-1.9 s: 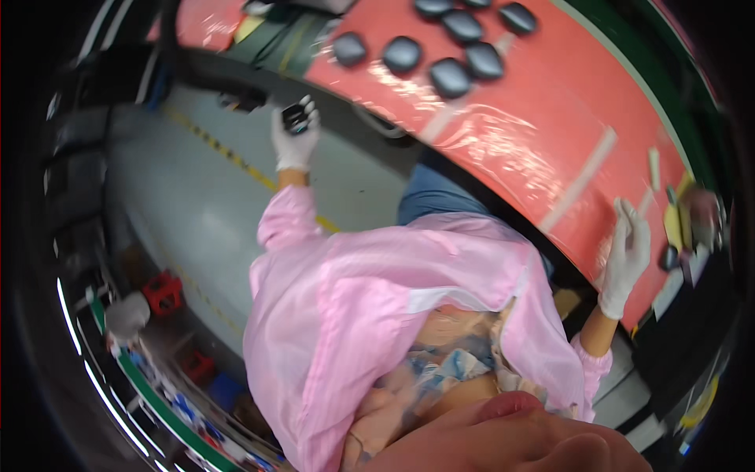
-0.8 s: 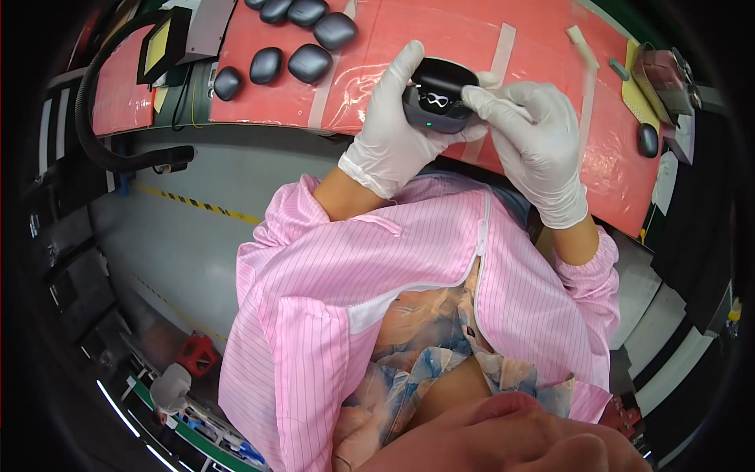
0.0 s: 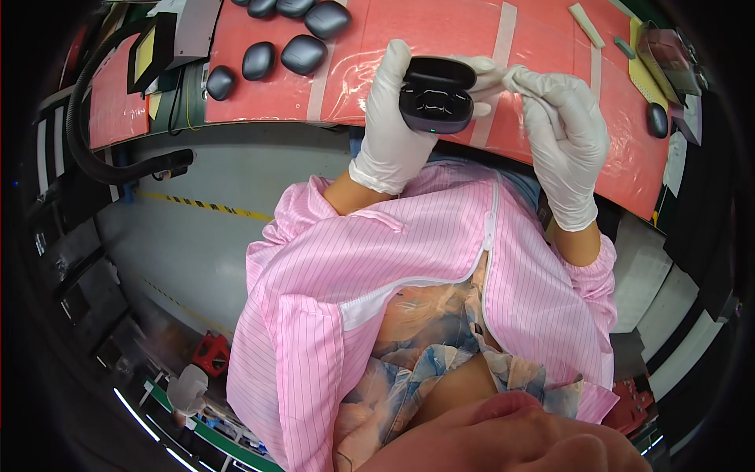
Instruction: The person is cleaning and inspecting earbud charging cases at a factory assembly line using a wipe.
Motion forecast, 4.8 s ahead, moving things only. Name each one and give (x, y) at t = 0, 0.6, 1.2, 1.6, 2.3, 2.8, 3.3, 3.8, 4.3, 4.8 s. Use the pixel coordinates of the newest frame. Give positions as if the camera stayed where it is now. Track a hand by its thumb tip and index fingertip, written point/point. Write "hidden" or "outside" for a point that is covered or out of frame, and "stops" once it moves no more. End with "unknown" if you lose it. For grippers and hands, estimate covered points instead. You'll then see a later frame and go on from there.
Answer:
dark gray earbud charging case: (436, 96) (434, 106) (431, 96) (430, 80) (428, 84) (444, 88) (437, 82) (456, 123) (463, 116) (457, 115)
white cleaning wipe: (519, 81) (492, 92) (482, 134) (449, 122) (481, 110) (474, 86) (464, 114) (550, 137) (535, 142) (522, 108)
left hand: (398, 40)/(482, 69) (398, 99)/(455, 55) (380, 95)/(456, 56) (408, 99)/(439, 42) (364, 56)/(437, 39) (384, 57)/(449, 37) (395, 104)/(462, 54) (368, 63)/(499, 92) (401, 71)/(498, 87) (434, 63)/(493, 112)
right hand: (523, 101)/(515, 82) (493, 114)/(480, 89) (486, 153)/(472, 134) (447, 131)/(438, 118) (478, 126)/(457, 109) (471, 116)/(453, 97) (446, 128)/(429, 116) (555, 116)/(532, 98) (539, 123)/(522, 107) (522, 122)/(509, 107)

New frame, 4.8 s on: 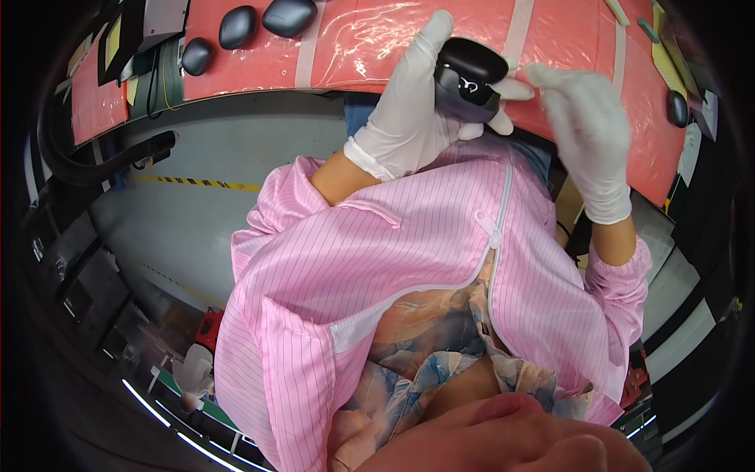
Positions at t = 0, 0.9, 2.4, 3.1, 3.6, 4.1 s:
dark gray earbud charging case: (468, 80) (463, 66) hidden (667, 97) stops
dark gray earbud charging case: hidden hidden outside (540, 16) (542, 93) (316, 135)
white cleaning wipe: (537, 77) (554, 57) (552, 61) (549, 52) stops
left hand: (446, 21)/(513, 80) (456, 34)/(501, 55) outside (543, 43)/(536, 0) (532, 142)/(526, 75) (296, 116)/(352, 117)
right hand: (544, 94)/(531, 76) (549, 91)/(552, 33) (646, 63)/(658, 48) (580, 37)/outside (594, 75)/(559, 42) (555, 55)/(554, 40)

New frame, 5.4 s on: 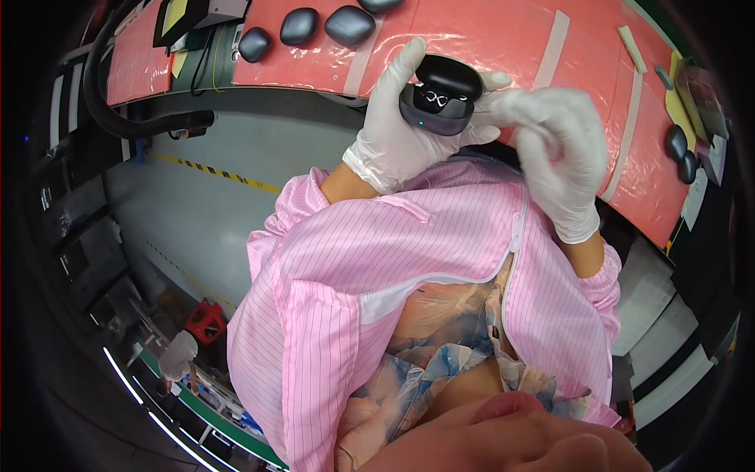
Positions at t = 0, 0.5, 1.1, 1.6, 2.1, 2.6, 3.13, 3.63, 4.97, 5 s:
dark gray earbud charging case: (441, 96) (453, 111) (461, 106) (476, 98) (468, 92) (473, 94) (484, 94) (493, 93) (505, 96) (501, 95)
white cleaning wipe: (498, 109) (555, 94) (479, 128) (467, 131) (569, 105) (584, 128) (562, 124) (496, 113) (500, 122) (512, 114)
left hand: (400, 39)/(491, 77) (421, 59)/(489, 72) (441, 110)/(488, 63) (441, 97)/(497, 71) (428, 71)/(496, 56) (431, 70)/(511, 62) (442, 58)/(518, 61) (476, 90)/(508, 63) (477, 78)/(525, 77) (478, 78)/(525, 76)
right hand: (520, 124)/(511, 106) (560, 111)/(558, 87) (512, 130)/(494, 115) (477, 144)/(470, 126) (600, 121)/(602, 99) (608, 134)/(602, 121) (568, 140)/(563, 122) (506, 128)/(488, 104) (516, 138)/(505, 115) (519, 136)/(508, 113)

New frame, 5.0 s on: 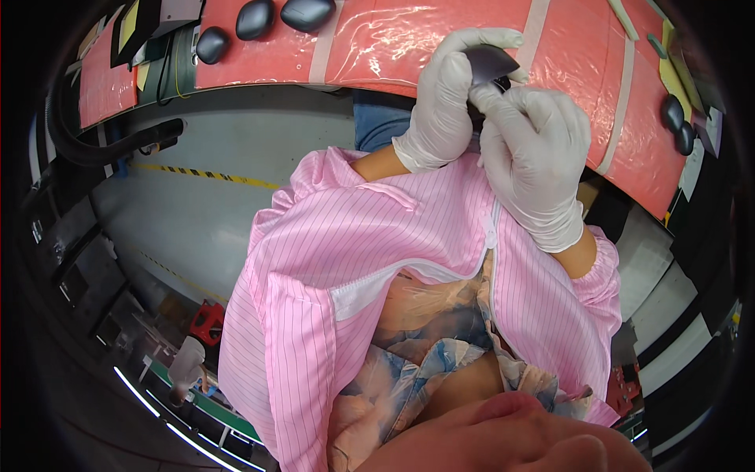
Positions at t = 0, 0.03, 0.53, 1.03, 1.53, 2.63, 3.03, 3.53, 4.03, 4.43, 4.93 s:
dark gray earbud charging case: (487, 68) (483, 67) (496, 82) (494, 87) (488, 77) (496, 60) (479, 58) (478, 59) (482, 68) (487, 70) (481, 71)
white cleaning wipe: (484, 97) (497, 87) (513, 101) (566, 108) (548, 97) (598, 27) (512, 52) (488, 80) (538, 73) (555, 98) (550, 96)
left hand: (454, 50)/(509, 46) (455, 51)/(509, 44) (457, 53)/(513, 51) (417, 28)/(539, 53) (417, 18)/(527, 44) (437, 7)/(522, 29) (433, 23)/(504, 20) (456, 50)/(501, 29) (431, 22)/(512, 30) (422, 22)/(522, 34) (424, 23)/(516, 30)
right hand: (503, 113)/(489, 89) (506, 111)/(493, 87) (513, 116)/(508, 99) (574, 101)/(570, 78) (554, 98)/(549, 74) (619, 69)/(603, 34) (521, 86)/(508, 61) (496, 101)/(489, 81) (558, 102)/(548, 77) (566, 99)/(559, 75) (554, 102)/(553, 81)

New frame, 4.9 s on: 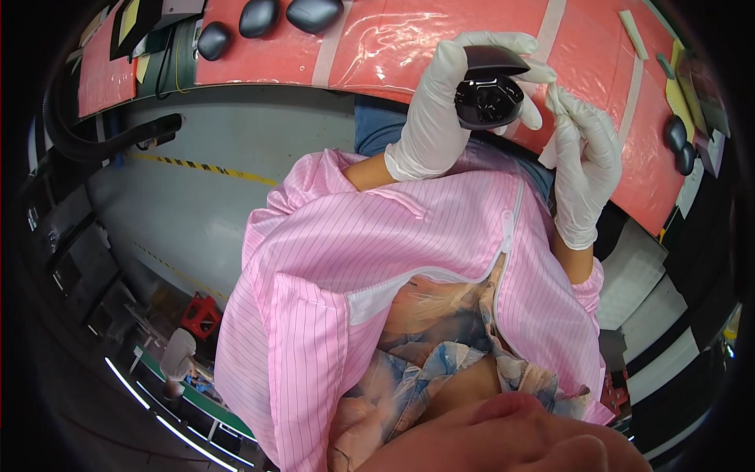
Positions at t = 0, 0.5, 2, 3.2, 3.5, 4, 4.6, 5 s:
dark gray earbud charging case: hidden hidden hidden outside outside outside (569, 77) (501, 112)
white cleaning wipe: (554, 113) (548, 110) (544, 4) (559, 2) (571, 47) (569, 6) (598, 44) (599, 52)
left hand: (436, 37)/(527, 46) (424, 28)/(524, 43) unknown
right hand: (558, 119)/(558, 98) (552, 113)/(550, 92) (550, 16)/outside (570, 20)/(560, 2) (577, 55)/(572, 43) (574, 18)/outside (601, 71)/(580, 44) (583, 75)/(583, 58)

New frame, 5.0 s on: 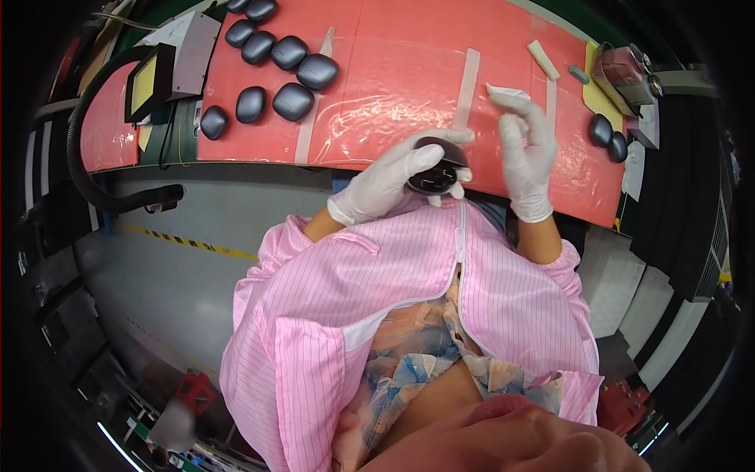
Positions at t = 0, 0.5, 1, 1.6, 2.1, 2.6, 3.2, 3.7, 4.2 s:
dark gray earbud charging case: (434, 166) (191, 190) (292, 163) (363, 151) (369, 145) (374, 153) (375, 141) (375, 141) (387, 148)
white cleaning wipe: (507, 93) (492, 106) (344, 146) (403, 139) (431, 135) (416, 139) (399, 161) (407, 164) (445, 139)
left hand: (435, 151)/(464, 147) (182, 191)/(192, 179) (238, 146)/(309, 117) (313, 116)/(392, 107) (331, 139)/(392, 101) (339, 139)/(392, 110) (368, 141)/(392, 107) (380, 177)/(388, 97) (334, 146)/(401, 101)
right hand: (498, 117)/(497, 103) (502, 121)/(485, 98) (375, 156)/(347, 152) (428, 149)/(401, 139) (433, 148)/(420, 142) (422, 157)/(407, 137) (410, 175)/(392, 162) (406, 173)/(399, 153) (450, 146)/(436, 128)

